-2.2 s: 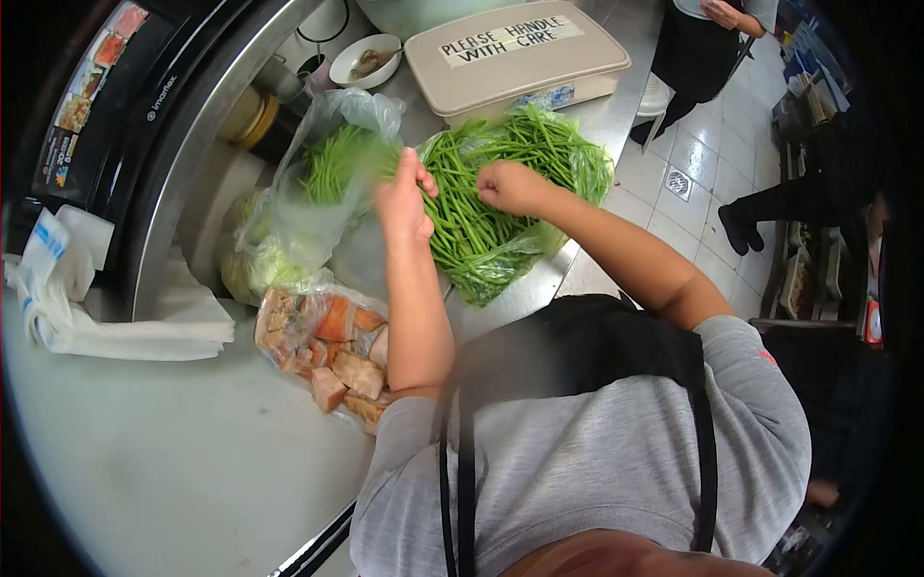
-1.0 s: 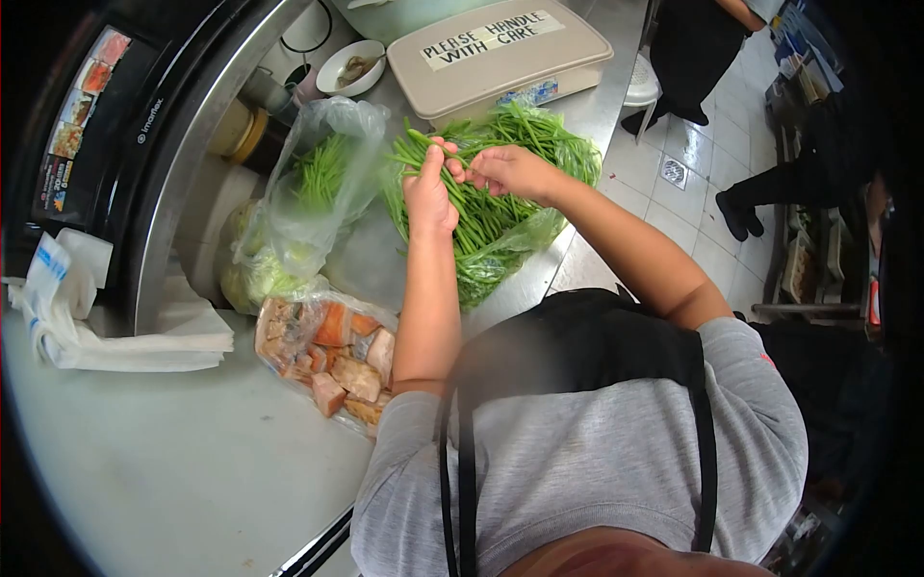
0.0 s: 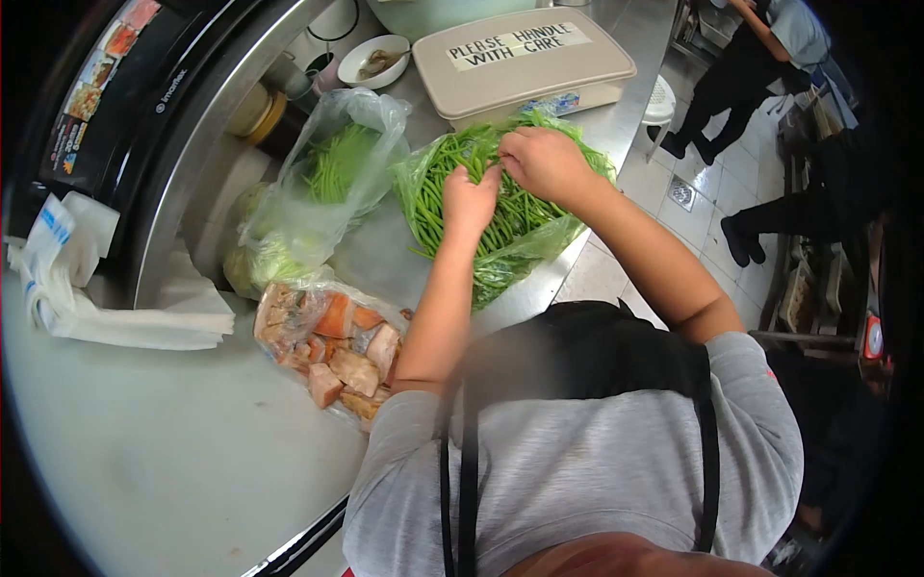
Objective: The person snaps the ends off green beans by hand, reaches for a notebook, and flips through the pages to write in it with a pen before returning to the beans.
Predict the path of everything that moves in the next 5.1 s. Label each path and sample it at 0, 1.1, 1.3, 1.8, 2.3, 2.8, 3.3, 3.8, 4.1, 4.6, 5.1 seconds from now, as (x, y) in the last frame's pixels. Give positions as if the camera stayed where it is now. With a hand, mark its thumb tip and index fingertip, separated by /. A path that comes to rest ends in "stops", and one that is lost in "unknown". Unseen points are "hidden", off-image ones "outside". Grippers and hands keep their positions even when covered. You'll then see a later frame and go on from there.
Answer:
handful of green beans: (476, 166) (435, 181) (430, 176) (452, 177) (407, 162) (405, 165) (454, 171) (447, 170) (383, 163) (450, 147) (441, 149)
left hand: (495, 167)/(489, 169) (433, 160)/(444, 165) (453, 165)/(456, 171) (478, 172)/(474, 173) (419, 146)/(419, 147) (423, 160)/(423, 162) (458, 148)/(467, 149) (453, 149)/(463, 154) (402, 147)/(404, 144) (457, 151)/(447, 143) (458, 135)/(462, 137)
right hand: (512, 157)/(512, 154) (503, 169)/(510, 165) (501, 200)/(502, 196) (507, 157)/(506, 165) (489, 174)/(489, 189) (463, 192)/(466, 188) (516, 128)/(527, 132) (492, 167)/(503, 166) (472, 153)/(474, 146) (486, 145)/(487, 138) (508, 142)/(505, 138)

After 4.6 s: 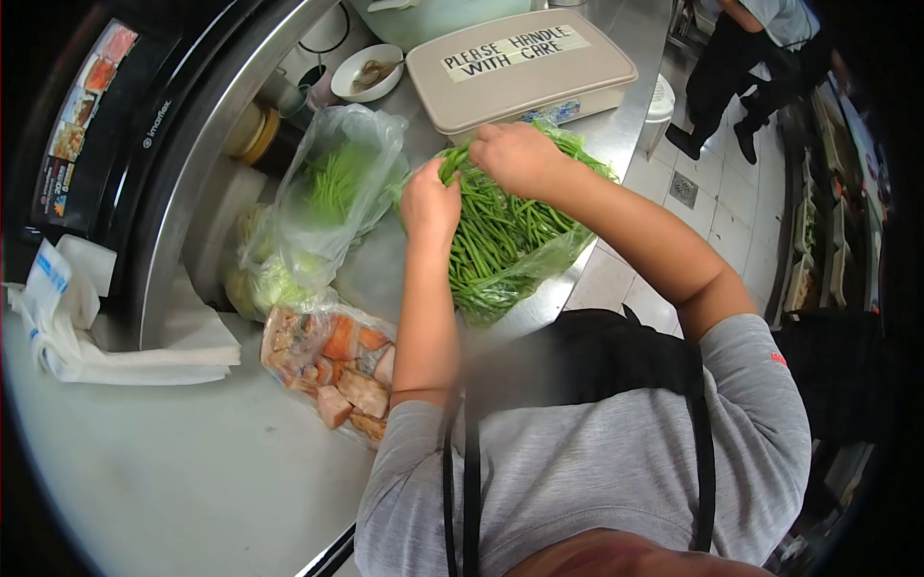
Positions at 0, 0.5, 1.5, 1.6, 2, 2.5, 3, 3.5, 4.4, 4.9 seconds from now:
handful of green beans: (449, 167) (440, 172) (418, 181) (433, 174) (445, 176) (436, 178) (440, 186) (468, 176) hidden hidden
left hand: (457, 171)/(446, 163) (458, 157)/(461, 158) (439, 171)/(434, 167) (454, 166)/(452, 161) (453, 159)/(453, 157) (439, 161)/(440, 161) (447, 167)/(449, 169) (490, 182)/(488, 177) (426, 190)/(411, 185) (433, 166)/(435, 172)
right hand: (486, 165)/(487, 157) (509, 160)/(505, 155) (473, 187)/(481, 181) (474, 196)/(483, 185) (506, 198)/(504, 197) (508, 191)/(504, 189) (495, 202)/(494, 200) (490, 161)/(498, 158) (492, 179)/(487, 171) (467, 246)/(474, 192)

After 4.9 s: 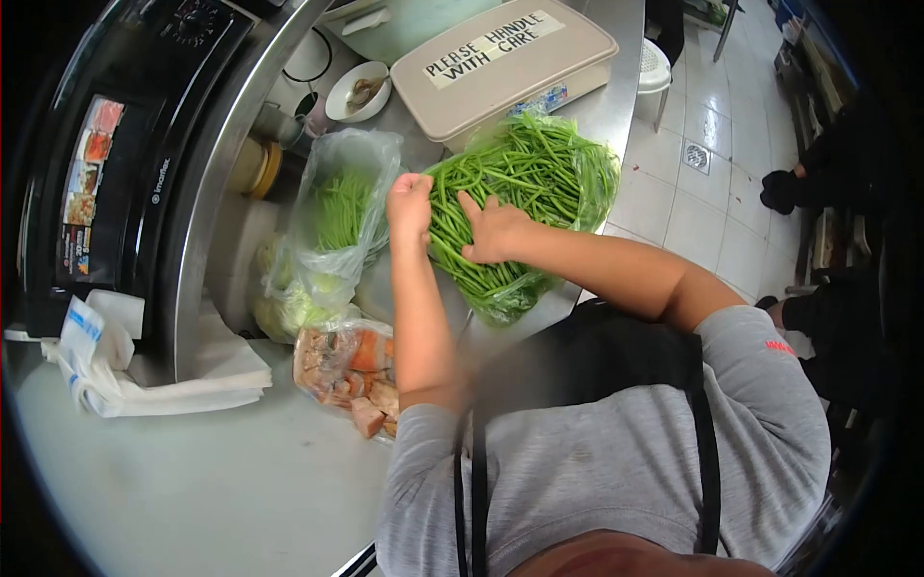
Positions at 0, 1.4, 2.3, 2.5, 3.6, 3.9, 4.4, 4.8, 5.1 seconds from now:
small bunch of green beans: hidden hidden (475, 179) (479, 182) (446, 181) (457, 183) (480, 189) (483, 184) (492, 174)
left hand: (427, 176)/(430, 182) (483, 192)/(485, 199) (484, 175)/(494, 161) (497, 184)/(509, 175) (459, 172)/(473, 179) (469, 191)/(473, 201) (496, 192)/(504, 206) (493, 189)/(483, 197) (502, 181)/(501, 190)
right hand: (472, 249)/(472, 195) (545, 187)/(551, 175) (527, 157)/(503, 176) (511, 162)/(500, 143) (506, 213)/(512, 214) (528, 168)/(524, 165) (497, 154)/(496, 150) (507, 176)/(501, 169) (505, 177)/(505, 174)

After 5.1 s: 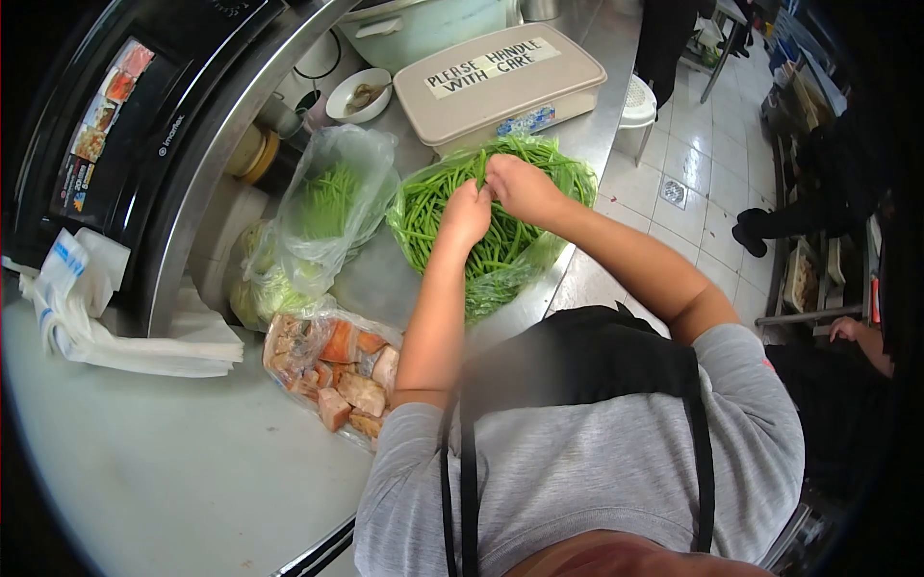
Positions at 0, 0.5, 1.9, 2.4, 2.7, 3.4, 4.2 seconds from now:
small bunch of green beans: (479, 176) (446, 177) (299, 178) (465, 167) (447, 177) (465, 178) (470, 190)
left hand: (488, 184)/(486, 193) (424, 165)/(436, 161) (317, 173)/(316, 174) (459, 175)/(467, 182) (444, 161)/(460, 157) (465, 167)/(480, 166) (479, 188)/(482, 196)
right hand: (491, 178)/(492, 176) (497, 198)/(501, 200) (483, 203)/(503, 201) (475, 178)/(480, 180) (479, 203)/(475, 214) (493, 180)/(500, 184) (493, 173)/(498, 166)

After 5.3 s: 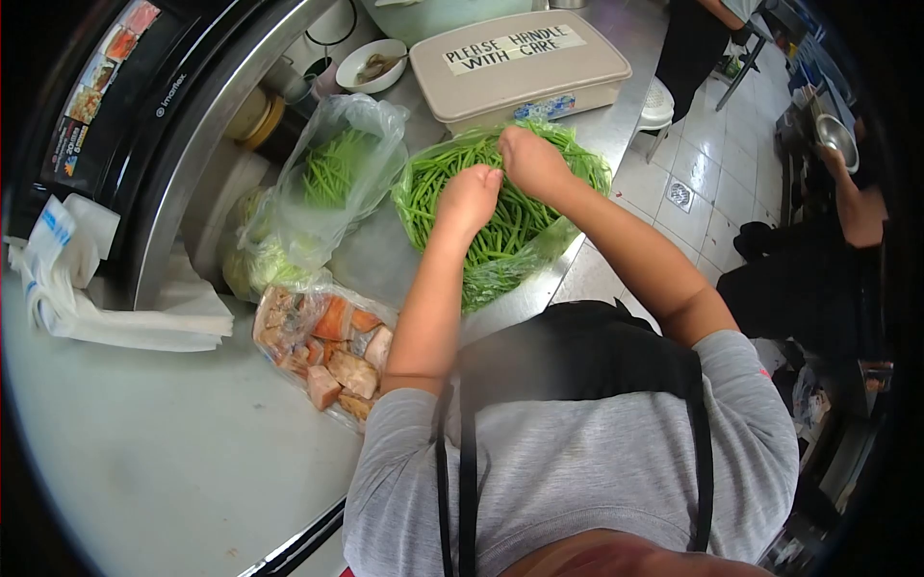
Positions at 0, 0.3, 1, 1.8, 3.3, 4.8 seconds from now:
small bunch of green beans: (487, 169) (467, 176) (467, 163) (460, 168) (498, 182) (450, 181)
left hand: (497, 173)/(491, 185) (480, 168)/(483, 184) (454, 143)/(468, 140) (451, 155)/(466, 151) (505, 184)/(511, 199) (453, 160)/(467, 164)
right hand: (502, 146)/(510, 145) (517, 179)/(528, 180) (498, 185)/(503, 190) (516, 159)/(514, 175) (520, 175)/(518, 167) (517, 190)/(508, 181)

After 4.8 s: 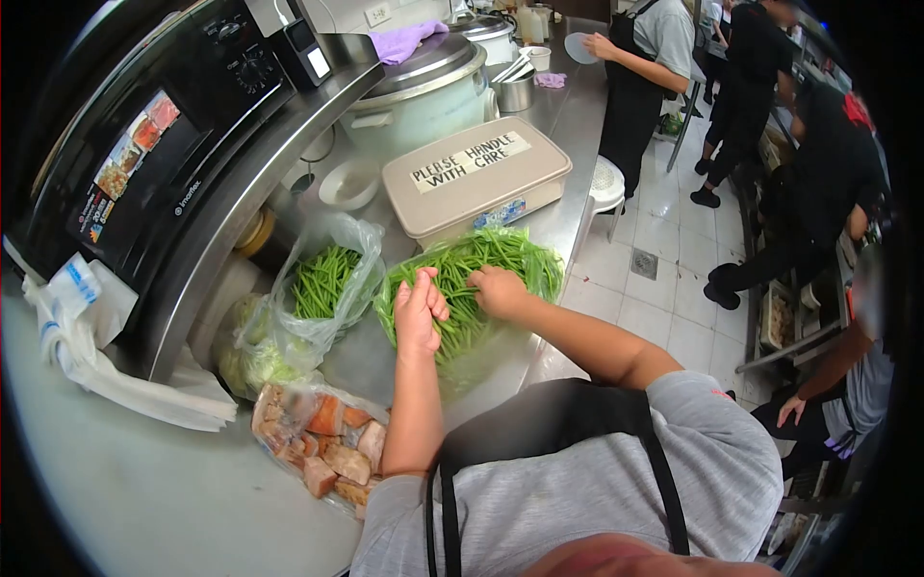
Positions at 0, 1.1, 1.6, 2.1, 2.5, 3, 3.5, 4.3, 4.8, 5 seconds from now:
small bunch of green beans: (420, 288) (456, 278) (451, 275) (410, 279) (397, 296) (435, 272) (430, 282) (436, 287) (459, 295) (453, 283)
left hand: (421, 272)/(432, 274) (474, 278)/(475, 270) (464, 273)/(465, 274) (405, 265)/(408, 264) (391, 272)/(398, 282) (439, 262)/(445, 260) (420, 262)/(430, 259) (454, 280)/(457, 284) (473, 300)/(465, 294) (467, 281)/(467, 280)
right hand: (480, 291)/(472, 285) (489, 246)/(488, 247) (477, 271)/(480, 286) (486, 236)/(479, 246) (452, 299)/(457, 291) (465, 290)/(466, 288) (486, 257)/(479, 261) (466, 268)/(474, 278) (503, 289)/(503, 287) (489, 245)/(489, 249)

